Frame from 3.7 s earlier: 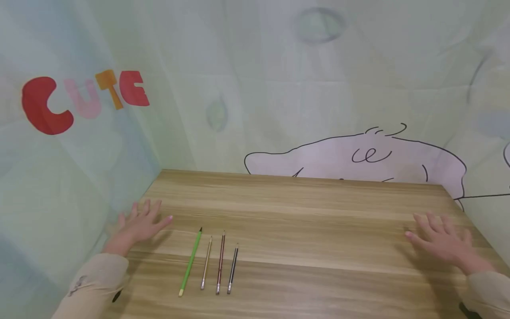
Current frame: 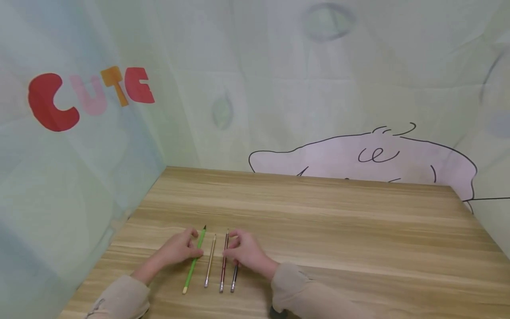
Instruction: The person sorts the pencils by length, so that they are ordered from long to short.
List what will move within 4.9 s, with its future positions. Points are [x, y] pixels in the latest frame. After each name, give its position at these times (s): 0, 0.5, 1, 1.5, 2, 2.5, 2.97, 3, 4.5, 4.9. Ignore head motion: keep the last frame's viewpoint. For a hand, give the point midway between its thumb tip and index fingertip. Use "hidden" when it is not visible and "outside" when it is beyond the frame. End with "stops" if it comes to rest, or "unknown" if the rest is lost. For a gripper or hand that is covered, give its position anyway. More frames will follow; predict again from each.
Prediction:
right hand: [216, 243] [214, 246] [214, 250] [217, 250] [217, 249] [218, 249] [216, 252] [216, 253] [215, 249] [215, 253]

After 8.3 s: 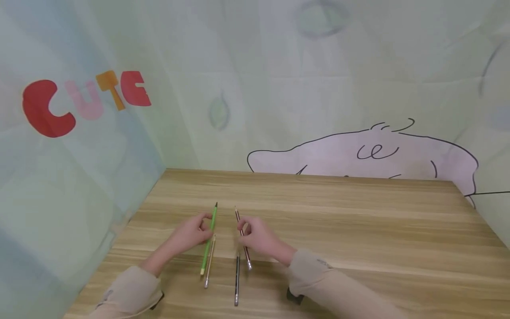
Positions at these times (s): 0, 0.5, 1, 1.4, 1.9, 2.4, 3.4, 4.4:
green pencil: [210, 237] [241, 224] [269, 228] [282, 236] [289, 239] [293, 225] stops
dark red pencil: [243, 237] [262, 224] [282, 226] [290, 239] [296, 241] [301, 226] [300, 215] [298, 224]
left hand: [205, 223] [233, 211] [260, 214] [272, 221] [281, 224] [285, 211] stops
right hand: [230, 234] [252, 217] [272, 218] [279, 229] [285, 233] [290, 218] [289, 208] [286, 217]

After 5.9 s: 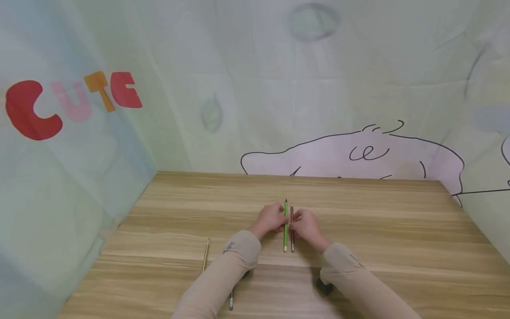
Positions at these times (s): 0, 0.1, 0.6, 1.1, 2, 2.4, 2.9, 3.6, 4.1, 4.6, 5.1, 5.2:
dark blue pencil: [232, 287] [232, 287] [232, 287] [232, 287] [232, 287] [232, 287] [232, 287] [233, 283] [234, 285] [241, 282] stops
left hand: [276, 213] [276, 214] [266, 215] [237, 216] [199, 242] [197, 251] [198, 255] stops
right hand: [281, 222] [281, 222] [284, 220] [277, 225] [232, 262] [225, 266] [220, 268] [220, 269] [221, 273] [226, 271] stops

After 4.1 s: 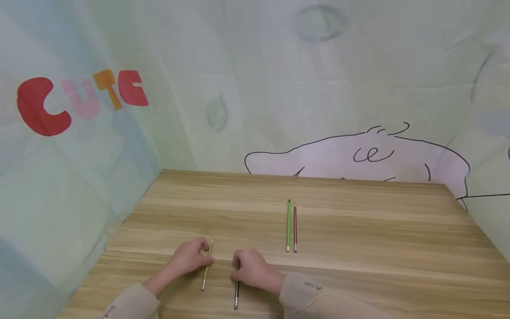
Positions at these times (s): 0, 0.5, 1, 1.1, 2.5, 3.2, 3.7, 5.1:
gold pencil: [207, 263] [207, 263] [206, 264] [206, 263] [273, 231] [293, 237] [301, 226] [305, 228]
dark blue pencil: [237, 283] [245, 280] [246, 279] [246, 279] [283, 231] [299, 239] [309, 233] [316, 226]
left hand: [203, 254] [203, 254] [203, 254] [202, 254] [264, 224] [285, 228] [293, 220] [295, 225]
right hand: [224, 271] [229, 269] [229, 269] [229, 268] [272, 219] [288, 226] [298, 222] [306, 216]

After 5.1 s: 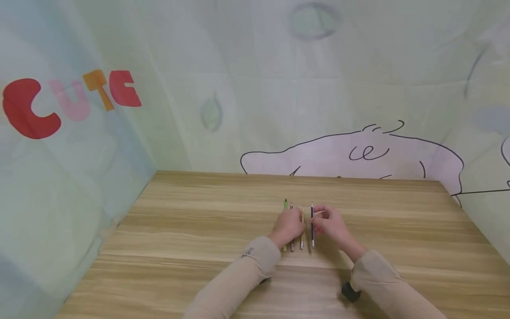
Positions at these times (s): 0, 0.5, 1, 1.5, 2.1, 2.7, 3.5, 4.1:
right hand: [303, 215] [303, 215] [301, 212] [298, 218] [297, 222] stops

